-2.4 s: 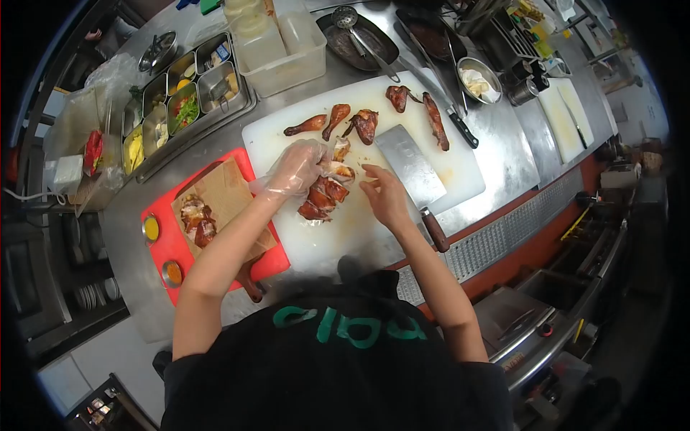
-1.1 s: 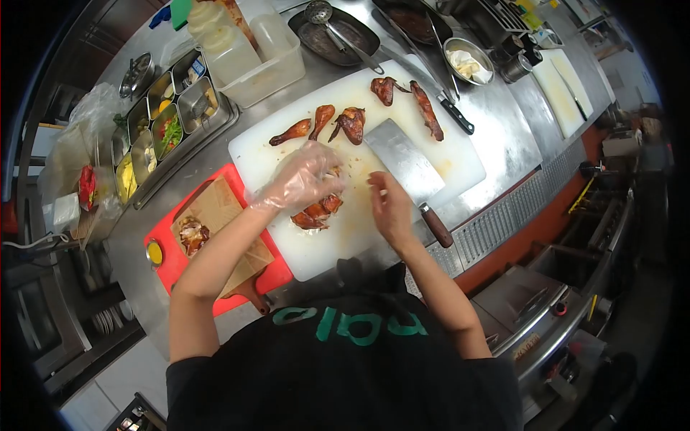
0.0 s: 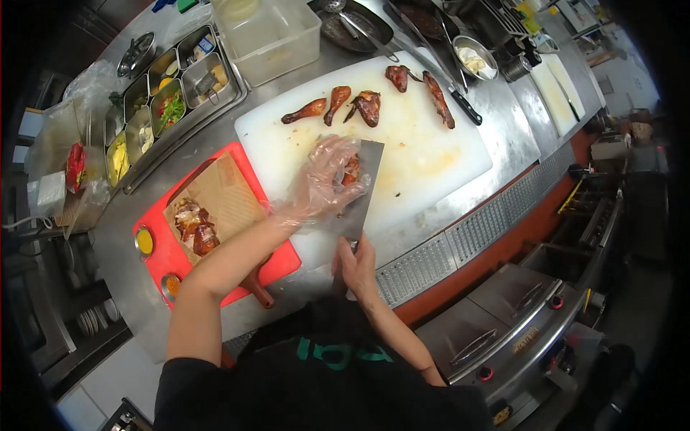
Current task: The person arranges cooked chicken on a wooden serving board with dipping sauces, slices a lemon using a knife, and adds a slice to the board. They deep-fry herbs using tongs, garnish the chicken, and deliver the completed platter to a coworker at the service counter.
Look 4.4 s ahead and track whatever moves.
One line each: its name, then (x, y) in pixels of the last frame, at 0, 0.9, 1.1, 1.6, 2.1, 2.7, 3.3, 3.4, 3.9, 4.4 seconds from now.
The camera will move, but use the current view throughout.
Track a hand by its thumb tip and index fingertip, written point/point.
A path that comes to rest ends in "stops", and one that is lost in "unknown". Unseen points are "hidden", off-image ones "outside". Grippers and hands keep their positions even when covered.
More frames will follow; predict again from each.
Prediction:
chopped roast chicken pieces: (347, 172) (224, 205) (225, 204) (219, 221) stops
cleaver with wooden handle: (361, 199) (256, 205) (287, 180) (370, 177) (364, 179) stops
left hand: (362, 188)/(357, 147) (220, 202)/(191, 181) (225, 201)/(195, 177) (152, 246)/(149, 224) (148, 236)/(144, 224) (177, 221)/(175, 217) (167, 222)/(164, 215) (169, 221)/(166, 214) (142, 206)/(140, 202) (353, 118)/(346, 118)
right hand: (341, 238)/(338, 236) (257, 240)/(260, 239) (292, 236)/(293, 230) (385, 226)/(388, 208) (377, 220)/(385, 204) (188, 211)/(185, 208) (179, 222)/(177, 220) (177, 216)/(173, 214) (387, 151)/(390, 146) (480, 137)/(483, 138)

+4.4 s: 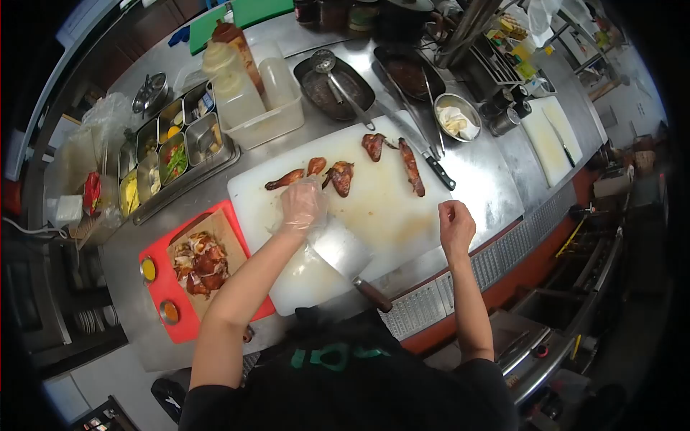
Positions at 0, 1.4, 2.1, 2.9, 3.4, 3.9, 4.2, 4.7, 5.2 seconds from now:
roast chicken wing: (341, 177) (177, 260) (184, 264) stops
roast chicken wing: (373, 145) (202, 243) (206, 251) stops
roast chicken drumstick: (287, 179) (287, 179) (287, 179) (291, 178) (280, 204) (195, 291) stops
roast chicken drumstick: (316, 167) (316, 167) (316, 167) (313, 170) (316, 169) (191, 271) (194, 273) stops
left hand: (322, 192)/(316, 192) (163, 270)/(160, 268) (171, 277)/(170, 277) (273, 180)/(268, 180) (272, 220)/(268, 228) (201, 292)/(208, 298) (199, 292)/(205, 295) (198, 295)/(204, 298) (184, 321)/(191, 318)
right hand: (443, 208)/(446, 209) (207, 249)/(210, 243) (210, 256)/(210, 249) (303, 185)/(316, 189) (316, 183)/(321, 189) (198, 274)/(200, 267) (204, 279)/(203, 270) (203, 283)/(200, 273) (196, 324)/(193, 316)

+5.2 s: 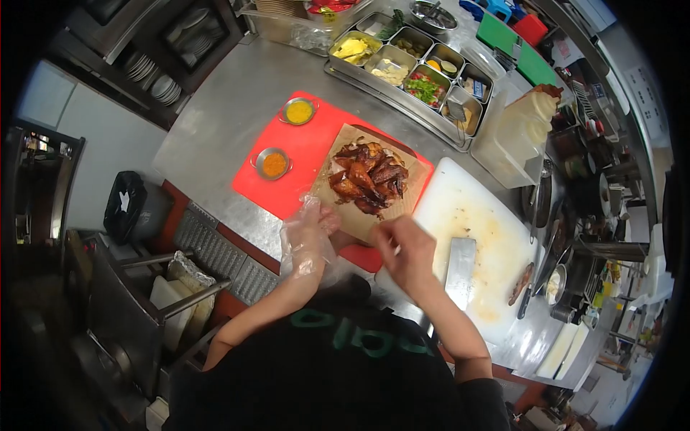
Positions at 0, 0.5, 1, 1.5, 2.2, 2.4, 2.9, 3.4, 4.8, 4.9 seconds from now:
wire fryer basket: hidden hidden hidden hidden (52, 329) (54, 323) (63, 313) (74, 308) hidden hidden
metal tongs: hidden hidden hidden (105, 352) (105, 352) (105, 352) (98, 347) (75, 316) hidden hidden
left hand: (317, 202)/(323, 206) (430, 309)/(445, 279) (435, 294)/(437, 287) (227, 271)/(232, 267) (114, 345)/(117, 341) (99, 337)/(104, 332) (88, 337)/(86, 332) (68, 299)/(70, 294) (246, 135)/(245, 141) (254, 130)/(254, 135)
right hand: (368, 235)/(381, 228) (470, 250)/(474, 257) (515, 272)/(519, 268) (350, 221)/(397, 183) (32, 297)/(26, 299) (38, 288)/(39, 284) (53, 271)/(52, 268) (70, 274)/(69, 270) (288, 353)/(301, 352) (321, 327)/(334, 322)

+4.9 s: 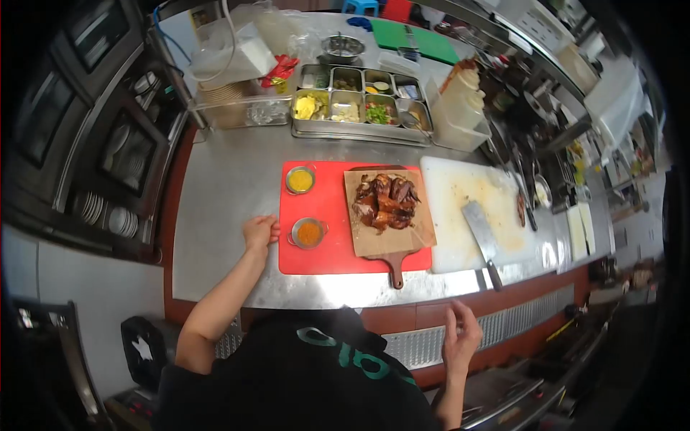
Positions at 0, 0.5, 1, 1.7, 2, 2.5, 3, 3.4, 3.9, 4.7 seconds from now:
metal cup of yellow sauce: (300, 180) (300, 180) (308, 220) (383, 244) stops
metal cup of orange sauce: (307, 233) (307, 233) (341, 247) (420, 239) stops
left hand: (274, 212)/(276, 218) (284, 188)/(287, 190) (292, 229)/(293, 232) (370, 240)/(369, 245) (366, 235)/(365, 239) (310, 243)/(307, 240) (286, 229)/(288, 245) (284, 224)/(286, 240) (291, 235)/(292, 246) (297, 194)/(296, 198)
right hand: (449, 310)/(453, 301) (340, 246)/(344, 241) (363, 236)/(363, 245) (438, 240)/(434, 246) (439, 234)/(437, 243) (454, 171)/(457, 170) (432, 74)/(434, 71) (422, 48)/(426, 48) (386, 83)/(385, 79) (399, 80)/(397, 69)

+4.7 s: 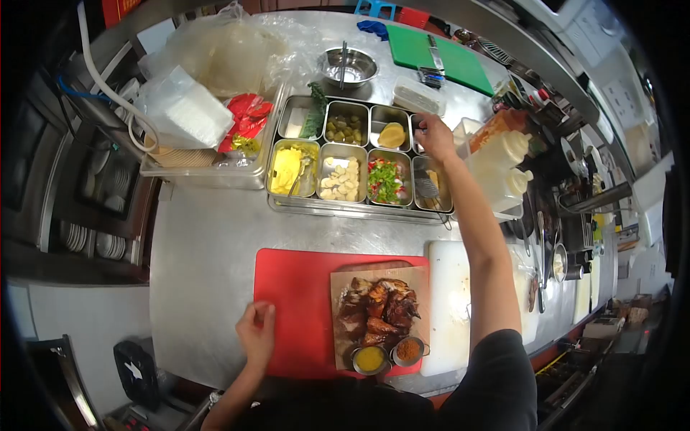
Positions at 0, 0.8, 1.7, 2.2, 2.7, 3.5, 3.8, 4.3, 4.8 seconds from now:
cut lemon piece: (391, 135) (399, 121) (448, 392) (467, 391) (521, 339) (522, 335) (521, 335) (525, 337) (518, 331)
long black-handled knife: hidden hidden (548, 273) (520, 345) (539, 335) (539, 336) (531, 334) (534, 329) (536, 337)
left hand: (269, 312)/(269, 316) (292, 321)/(292, 318) (461, 393)/(452, 383) (478, 397)/(469, 384) (519, 344)/(522, 333) (523, 343)/(522, 332) (522, 344)/(523, 331) (520, 344)/(532, 327) (518, 336)/(514, 331)
right hand: (419, 133)/(419, 115) (394, 128)/(408, 118) (540, 298)/(548, 285) (509, 372)/(509, 371) (539, 350)/(542, 347) (543, 348)/(545, 345) (534, 348)/(536, 345) (536, 342)/(537, 338) (539, 348)/(541, 345)

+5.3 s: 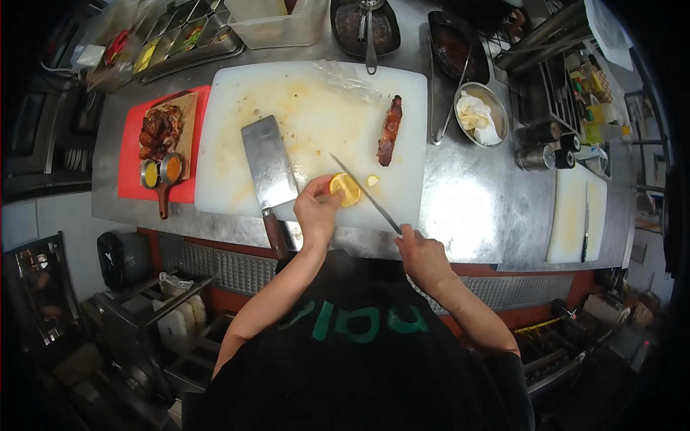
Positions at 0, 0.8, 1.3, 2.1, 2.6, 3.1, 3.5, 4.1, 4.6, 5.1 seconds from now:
lemon wedge: hidden hidden hidden hidden hidden hidden hidden hidden (241, 188) (115, 205)
long black-handled knife: (373, 200) (371, 195) (377, 191) (377, 186) (363, 199) (362, 209) (342, 187) (392, 152) (348, 156) (258, 118)
left hand: (343, 190)/(330, 179) (348, 189)/(336, 177) (346, 205)/(351, 186) (354, 198)/(339, 174) (340, 185)/(332, 177) (336, 181)/(330, 181) (338, 186)/(332, 184) (364, 202)/(344, 162) (267, 197)/(224, 168) (124, 203)/(107, 199)
right hand: (400, 242)/(407, 238) (398, 235)/(405, 231) (404, 231)/(411, 228) (398, 221)/(406, 218) (388, 237)/(397, 235) (386, 251)/(397, 249) (369, 229)/(370, 224) (404, 200)/(414, 199) (374, 190)/(384, 186) (265, 161)/(270, 150)

